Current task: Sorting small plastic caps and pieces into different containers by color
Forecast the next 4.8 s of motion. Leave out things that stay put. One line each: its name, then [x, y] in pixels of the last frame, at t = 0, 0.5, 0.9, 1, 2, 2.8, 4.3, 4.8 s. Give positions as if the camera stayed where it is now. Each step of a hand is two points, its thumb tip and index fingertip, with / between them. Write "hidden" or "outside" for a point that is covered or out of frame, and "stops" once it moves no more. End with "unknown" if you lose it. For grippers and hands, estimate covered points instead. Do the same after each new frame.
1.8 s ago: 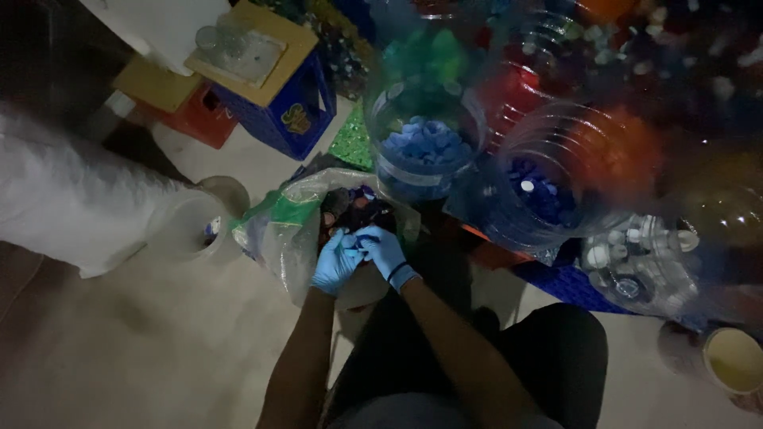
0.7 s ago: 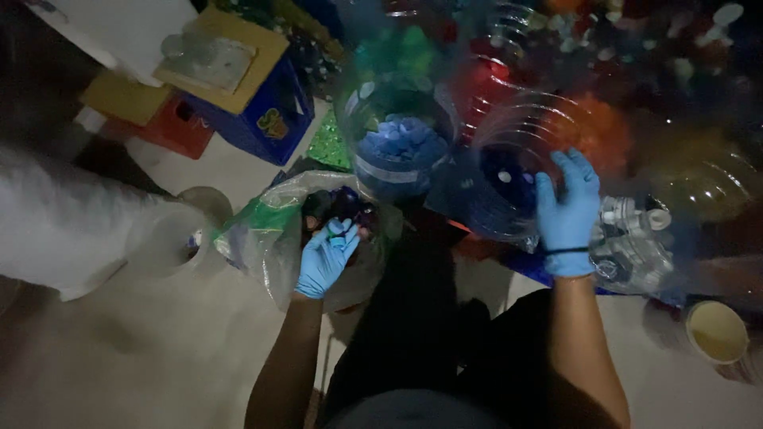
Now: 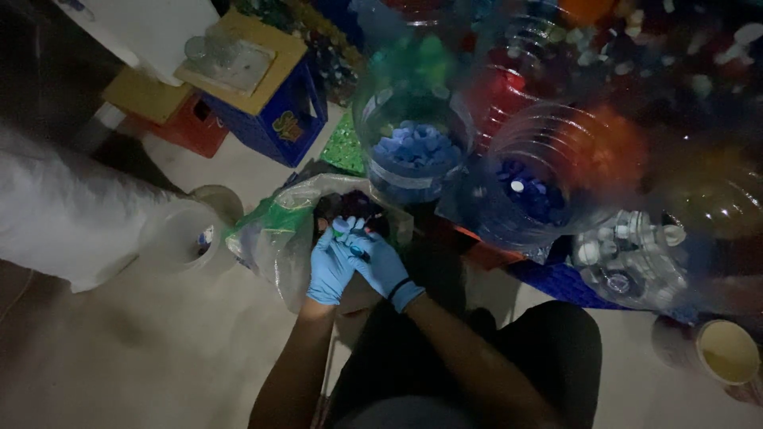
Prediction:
green bottle cap: [354, 251] hidden hidden hidden [355, 236] [385, 184] hidden hidden
left hand: [329, 224]/[344, 217] [319, 223]/[331, 225] [340, 222]/[346, 216] [341, 222]/[348, 215] [347, 233]/[354, 223] [378, 189]/[369, 177] [360, 232]/[365, 223] [368, 258]/[365, 243]
right hand: [346, 257]/[347, 242] [392, 189]/[398, 171] [404, 152]/[434, 116] [404, 163]/[424, 131] [414, 153]/[421, 121] [398, 237]/[410, 211] [389, 231]/[382, 221] [387, 230]/[384, 224]

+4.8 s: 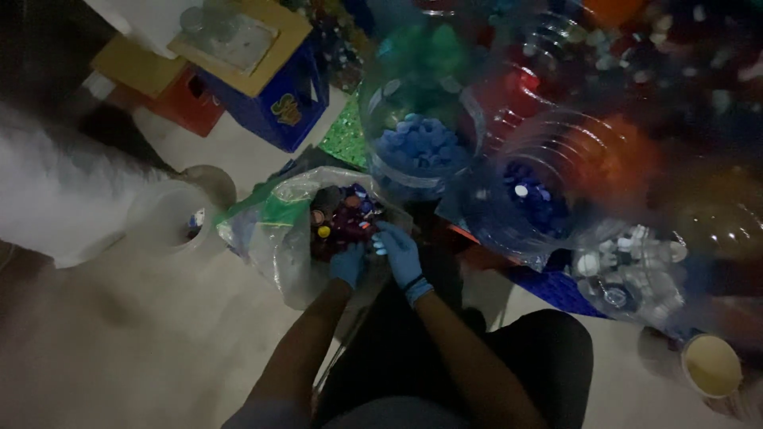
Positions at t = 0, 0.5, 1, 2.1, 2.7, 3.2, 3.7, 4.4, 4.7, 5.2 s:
red bottle cap: hidden hidden hidden [337, 249] [354, 232] [381, 225] [542, 110] hidden hidden hidden
dark blue bottle cap: hidden hidden [327, 246] [331, 255] [333, 244] [332, 247] [327, 257] [345, 245] [336, 243] [333, 245]
gray bottle cap: hidden hidden hidden hidden [333, 228] [335, 232] [331, 242] [348, 226] [338, 223] [371, 244]
left hand: [361, 257]/[359, 241] [358, 254]/[358, 238] [330, 232]/[332, 232] [320, 222]/[332, 220] [325, 220]/[330, 219] [328, 229]/[333, 222] [325, 240]/[335, 236] [335, 222]/[351, 208] [332, 221]/[345, 214] [326, 229]/[328, 221]
right hand: [383, 233]/[381, 225] [380, 231]/[378, 226] [360, 244]/[361, 229] [335, 257]/[336, 244] [350, 240]/[352, 222] [370, 231]/[381, 211] [523, 120]/[547, 93] [486, 149]/[482, 166] [349, 254]/[350, 236] [361, 247]/[367, 226]

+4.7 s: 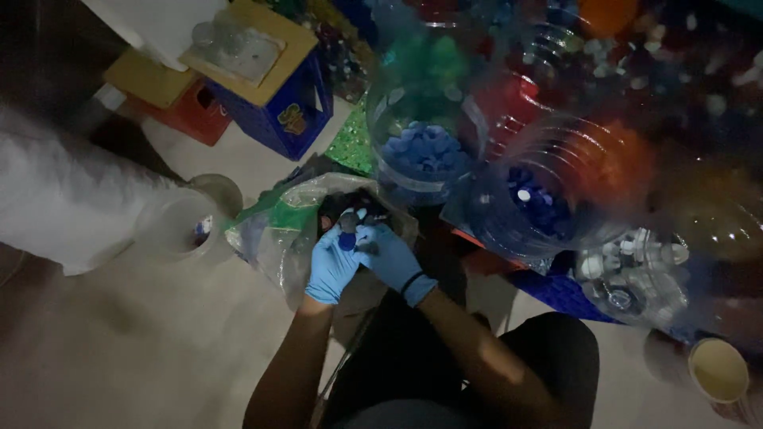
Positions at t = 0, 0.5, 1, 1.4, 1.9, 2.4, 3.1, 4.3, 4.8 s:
dark blue bottle cap: [347, 241] [343, 244] [351, 245] [373, 248] [372, 249] [332, 249] [346, 256] [408, 237] [424, 246]
gray bottle cap: [348, 222] [381, 241] [704, 297] hidden hidden hidden hidden hidden hidden
red bottle cap: hidden [345, 225] [357, 228] [379, 231] [379, 232] [334, 231] [372, 225] hidden hidden
left hand: [343, 220]/[355, 213] [337, 228]/[339, 220] [348, 232]/[363, 221] [369, 232]/[386, 221] [364, 219]/[376, 219] [321, 227]/[338, 220] [342, 235]/[355, 231] [404, 214]/[414, 213] [391, 226]/[404, 230]
right hand: [360, 252]/[360, 234] [371, 244]/[377, 224] [681, 297]/[761, 293] [711, 301]/outside [396, 243]/[391, 227] [366, 231]/[367, 205] [372, 239]/[378, 209] [533, 126]/[542, 110] [394, 276]/[388, 247]

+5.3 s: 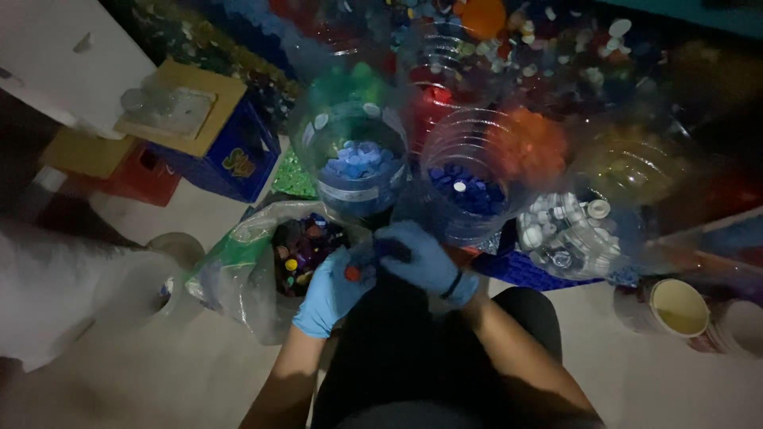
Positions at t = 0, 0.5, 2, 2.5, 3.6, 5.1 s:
orange bottle cap: [352, 274] [349, 273] [500, 201] [608, 93] hidden hidden
left hand: [372, 281]/[374, 254] [346, 258]/[358, 241] [458, 165]/[492, 163] [433, 181]/[455, 180] [315, 278]/[301, 267] [294, 244]/[292, 250]
right hand: [382, 261]/[379, 233] [474, 195]/[486, 168] [495, 207]/[504, 186] [601, 96]/[624, 82] [465, 231]/[459, 220] [389, 257]/[385, 246]

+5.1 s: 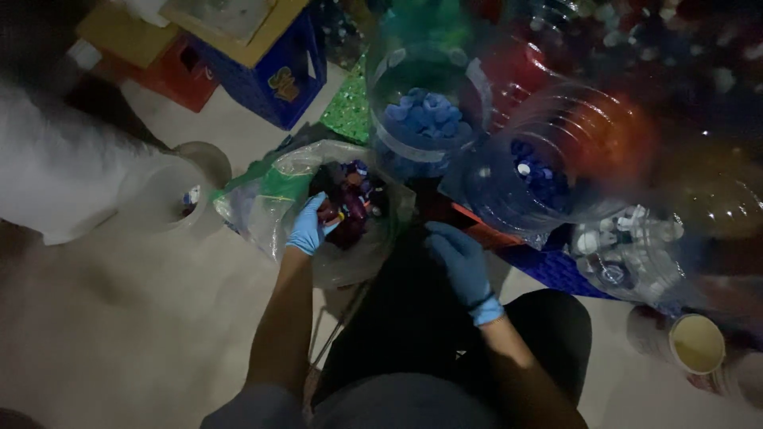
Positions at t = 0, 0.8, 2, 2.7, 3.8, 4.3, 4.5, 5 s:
magenta plastic piece: hidden [335, 206] [334, 212] [336, 199] hidden hidden hidden [351, 200]
left hand: [325, 192]/[322, 198] [316, 187]/[324, 190] [312, 185]/[323, 185] [316, 194]/[311, 196] unknown
right hand: [432, 238]/[429, 225] [350, 212]/[350, 191] [331, 188]/[329, 180] [372, 206]/[368, 197] outside outside outside [455, 221]/[462, 192]

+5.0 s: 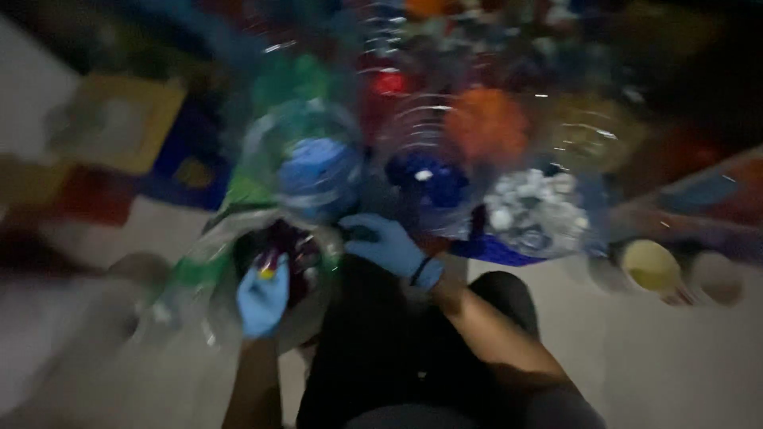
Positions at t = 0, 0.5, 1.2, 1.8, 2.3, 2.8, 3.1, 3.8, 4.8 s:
yellow bottle cap: [266, 274] [266, 283] [266, 276] [304, 261] [522, 188] [679, 95] hidden hidden hidden
teal green bottle cap: hidden hidden hidden [275, 282] [274, 279] [297, 286] [313, 267] [347, 268] [267, 18]
left hand: [253, 263]/[260, 254] [256, 273]/[263, 268] [254, 268]/[260, 258] [266, 277]/[274, 267] [258, 274]/[277, 275] [285, 279]/[292, 275] [320, 279]/[313, 267] [369, 278]/[352, 263] [266, 17]/outside
right hand: [347, 245]/[346, 216] [273, 273]/[269, 258] [265, 288]/[262, 267] [297, 273]/[303, 251] [509, 206]/[532, 177] [670, 108]/[703, 84] [681, 99]/[730, 77] [443, 252]/[439, 234] [403, 280]/[390, 272]

